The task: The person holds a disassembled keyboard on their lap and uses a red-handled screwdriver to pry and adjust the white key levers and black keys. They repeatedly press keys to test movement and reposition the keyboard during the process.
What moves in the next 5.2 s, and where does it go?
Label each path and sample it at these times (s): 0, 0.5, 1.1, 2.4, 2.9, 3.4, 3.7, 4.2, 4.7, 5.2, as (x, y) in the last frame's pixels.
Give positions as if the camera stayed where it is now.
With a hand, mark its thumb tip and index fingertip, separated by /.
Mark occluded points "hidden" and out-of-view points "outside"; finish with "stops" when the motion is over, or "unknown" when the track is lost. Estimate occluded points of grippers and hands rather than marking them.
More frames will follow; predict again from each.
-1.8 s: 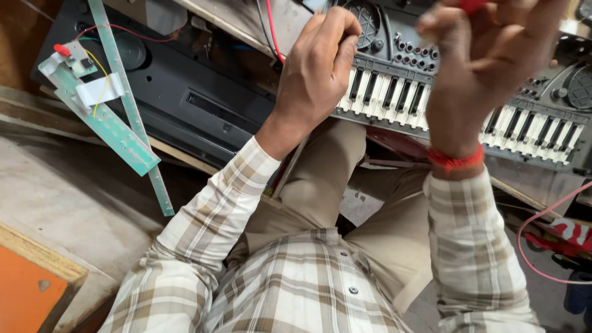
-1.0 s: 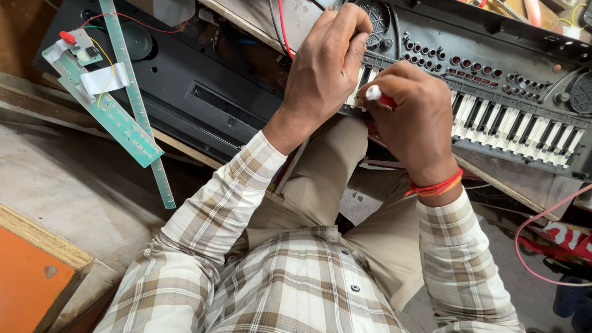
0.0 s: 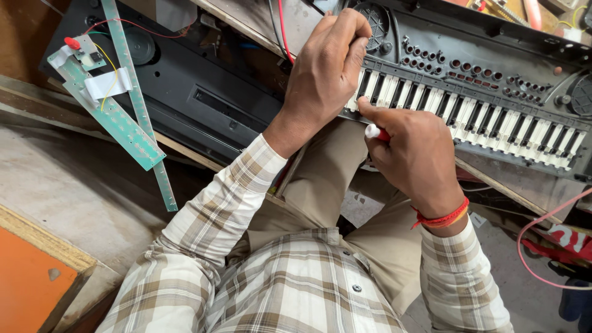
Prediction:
red-handled screwdriver with white cap: (377, 133) (404, 129) (473, 141) (508, 128) (491, 65) (466, 53) (469, 47) (459, 40) (455, 47) (452, 50)
left hand: (366, 36)/(363, 38) (367, 37)/(362, 38) (362, 35)/(361, 36) (359, 39)/(360, 38) (361, 39)/(361, 38) (361, 41)/(360, 39) (364, 41)/(363, 41) (394, 57)/(391, 54) (383, 56)/(386, 60) (377, 59)/(381, 65)
right hand: (374, 133)/(360, 102) (396, 128)/(380, 99) (460, 133)/(448, 109) (463, 125)/(474, 106) (475, 67)/(510, 38) (453, 49)/(478, 33) (458, 41)/(476, 22) (448, 40)/(461, 20) (439, 46)/(458, 29) (434, 49)/(454, 32)

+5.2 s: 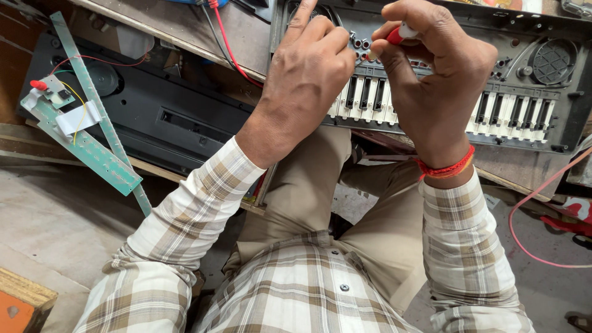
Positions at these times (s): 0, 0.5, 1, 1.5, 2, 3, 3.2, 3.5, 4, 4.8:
red-handled screwdriver with white cap: (392, 38) (395, 34) (393, 33) (393, 33) (378, 34) (374, 32) (381, 31) (383, 33) (374, 44) (365, 37)
left hand: (333, 55)/(337, 60) (344, 63)/(346, 58) (345, 63)/(345, 55) (348, 61)/(346, 56) (350, 61)/(350, 56) (353, 68)/(351, 57) (352, 67)/(349, 59) (351, 69)/(351, 59) (349, 68)/(348, 60) (346, 69)/(346, 62)
right hand: (377, 39)/(388, 20) (380, 36)/(392, 11) (380, 31)/(396, 2) (382, 32)/(393, 3) (360, 32)/outside (364, 28)/(394, 20) (363, 27)/(401, 25) (368, 29)/(408, 25) (350, 41)/(392, 37) (355, 36)/(389, 29)

